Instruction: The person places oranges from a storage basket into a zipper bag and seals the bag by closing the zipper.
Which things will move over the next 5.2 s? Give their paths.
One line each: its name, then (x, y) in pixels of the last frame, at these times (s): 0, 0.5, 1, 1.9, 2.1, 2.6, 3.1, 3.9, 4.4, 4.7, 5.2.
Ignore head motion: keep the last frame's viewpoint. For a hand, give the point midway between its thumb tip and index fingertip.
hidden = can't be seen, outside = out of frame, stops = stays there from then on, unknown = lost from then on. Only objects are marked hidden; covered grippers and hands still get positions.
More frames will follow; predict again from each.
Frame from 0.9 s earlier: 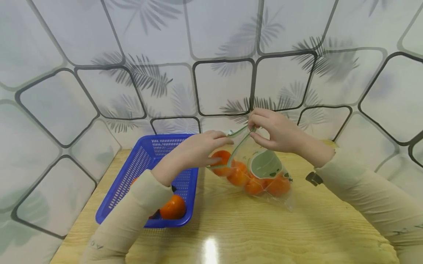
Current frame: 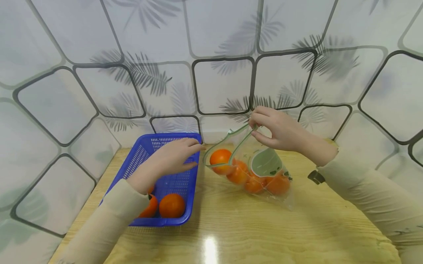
clear zipper bag with green trim: (255, 164) (254, 161) (252, 155) (253, 158) stops
orange: (151, 188) (151, 188) (151, 188) (151, 188) (151, 188) (145, 185) (145, 185) (145, 185) (143, 183) (143, 178) (147, 169)
left hand: (201, 157) (190, 159) (184, 159) (154, 176) (152, 178) (146, 184) (144, 185) (145, 182) (145, 182) (146, 177) (152, 168)
right hand: (252, 131) (252, 126) (254, 118) (254, 123) stops

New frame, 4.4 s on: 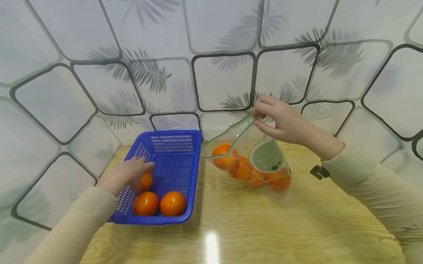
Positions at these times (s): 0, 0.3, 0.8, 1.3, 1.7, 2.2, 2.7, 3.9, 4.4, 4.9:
orange: (143, 181) (143, 177) (148, 167) (159, 159) (170, 155) (181, 149) (193, 143) (222, 137) (229, 139) (232, 141)
left hand: (145, 180) (147, 175) (152, 166) (161, 160) (171, 156) (182, 150) (194, 145) (223, 139) (230, 139) (228, 139)

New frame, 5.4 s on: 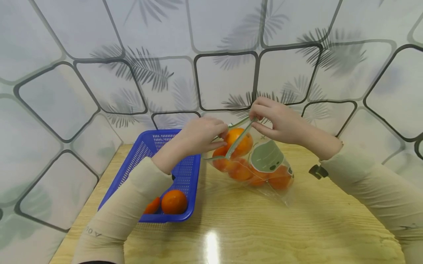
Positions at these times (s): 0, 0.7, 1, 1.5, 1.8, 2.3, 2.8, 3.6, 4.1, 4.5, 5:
left hand: (225, 142) (220, 142) (208, 146) (190, 149) (185, 151) (177, 155) (168, 163) (157, 178) (153, 192) (155, 200) (154, 202)

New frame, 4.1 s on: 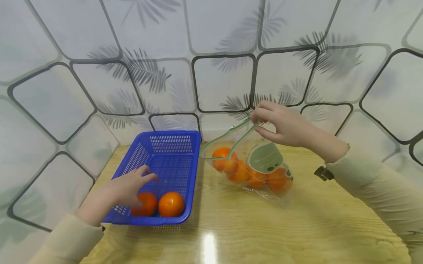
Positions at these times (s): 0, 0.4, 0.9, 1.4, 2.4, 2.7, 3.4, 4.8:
orange: (144, 205) (145, 205) (144, 204) (144, 203) (150, 190) (156, 182) (172, 164) (205, 143)
left hand: (150, 194) (152, 202) (150, 204) (149, 204) (154, 193) (159, 186) (176, 167) (207, 146)

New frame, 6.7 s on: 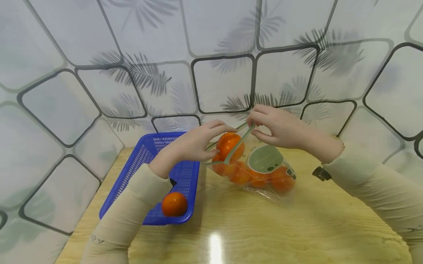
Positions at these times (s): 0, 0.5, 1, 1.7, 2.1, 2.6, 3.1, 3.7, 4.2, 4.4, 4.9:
orange: (231, 147) (236, 148) (245, 151) (272, 165) stops
left hand: (227, 142) (226, 145) (229, 142) (210, 148) (198, 155) (188, 163) (178, 173) (173, 193) (176, 202) (177, 205) (177, 207)

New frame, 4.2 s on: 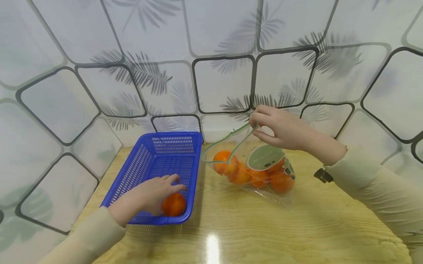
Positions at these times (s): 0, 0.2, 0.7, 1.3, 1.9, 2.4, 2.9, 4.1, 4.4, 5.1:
orange: (173, 205) (174, 205) (174, 205) (174, 204) (175, 197) (173, 183) (183, 165) (216, 149) (222, 150) (229, 150)
left hand: (175, 202) (176, 204) (176, 206) (176, 205) (176, 199) (174, 185) (183, 165) (218, 149) (224, 151) (224, 149)

